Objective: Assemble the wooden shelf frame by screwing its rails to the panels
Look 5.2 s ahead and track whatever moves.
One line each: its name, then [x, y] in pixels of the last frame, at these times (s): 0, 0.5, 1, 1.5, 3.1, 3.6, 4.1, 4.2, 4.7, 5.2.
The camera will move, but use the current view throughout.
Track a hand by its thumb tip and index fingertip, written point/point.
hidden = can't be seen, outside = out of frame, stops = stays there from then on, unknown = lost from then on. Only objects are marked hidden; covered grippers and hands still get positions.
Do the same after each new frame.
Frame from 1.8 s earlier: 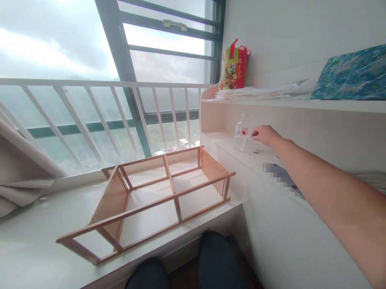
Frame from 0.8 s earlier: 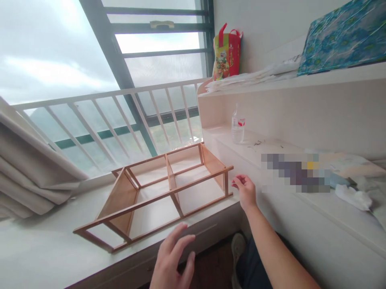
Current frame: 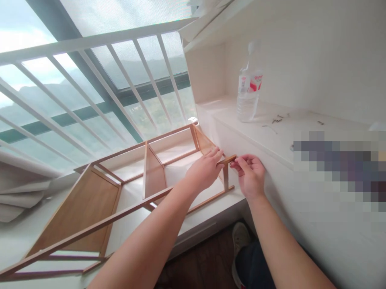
small dark screw: [233, 162] [228, 164] [226, 163] [225, 160] hidden hidden hidden hidden hidden hidden
silver hex key: [271, 128] [271, 128] [271, 128] [271, 128] hidden hidden [260, 136] [260, 136] [252, 141] [241, 162]
left hand: [223, 164]/[224, 152] [223, 162]/[223, 151] [222, 163]/[224, 152] [222, 163]/[223, 151] [230, 164]/[221, 161] stops
right hand: [238, 159]/[241, 159] [230, 165]/[232, 165] [227, 163]/[230, 163] [227, 162]/[229, 168] [267, 129]/[265, 126] [265, 131]/[266, 127] [263, 130]/[262, 129] [263, 131]/[261, 129] [251, 138]/[255, 133] [244, 158]/[248, 161]

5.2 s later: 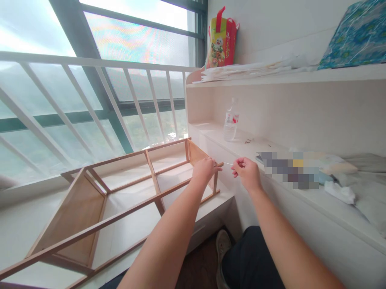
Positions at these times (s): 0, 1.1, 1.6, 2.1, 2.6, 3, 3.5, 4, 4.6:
silver hex key: [230, 165] [225, 175] [225, 172] stops
right hand: [232, 162]/[234, 164] [229, 175]/[229, 176] [229, 175]/[229, 175] [231, 175]/[229, 176] [231, 176]/[229, 175] [232, 176]/[231, 174] [232, 175]/[231, 175] [229, 174]/[230, 175] [230, 171]/[229, 176]

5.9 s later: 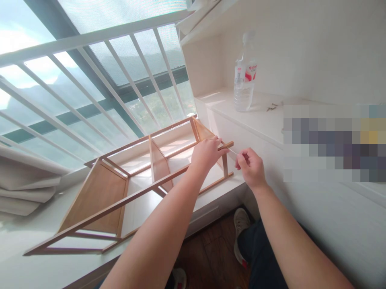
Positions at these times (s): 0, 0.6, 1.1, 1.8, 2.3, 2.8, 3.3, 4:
silver hex key: [234, 153] [234, 153] [234, 153] [234, 153] [238, 161] [238, 156] [230, 159] [236, 152]

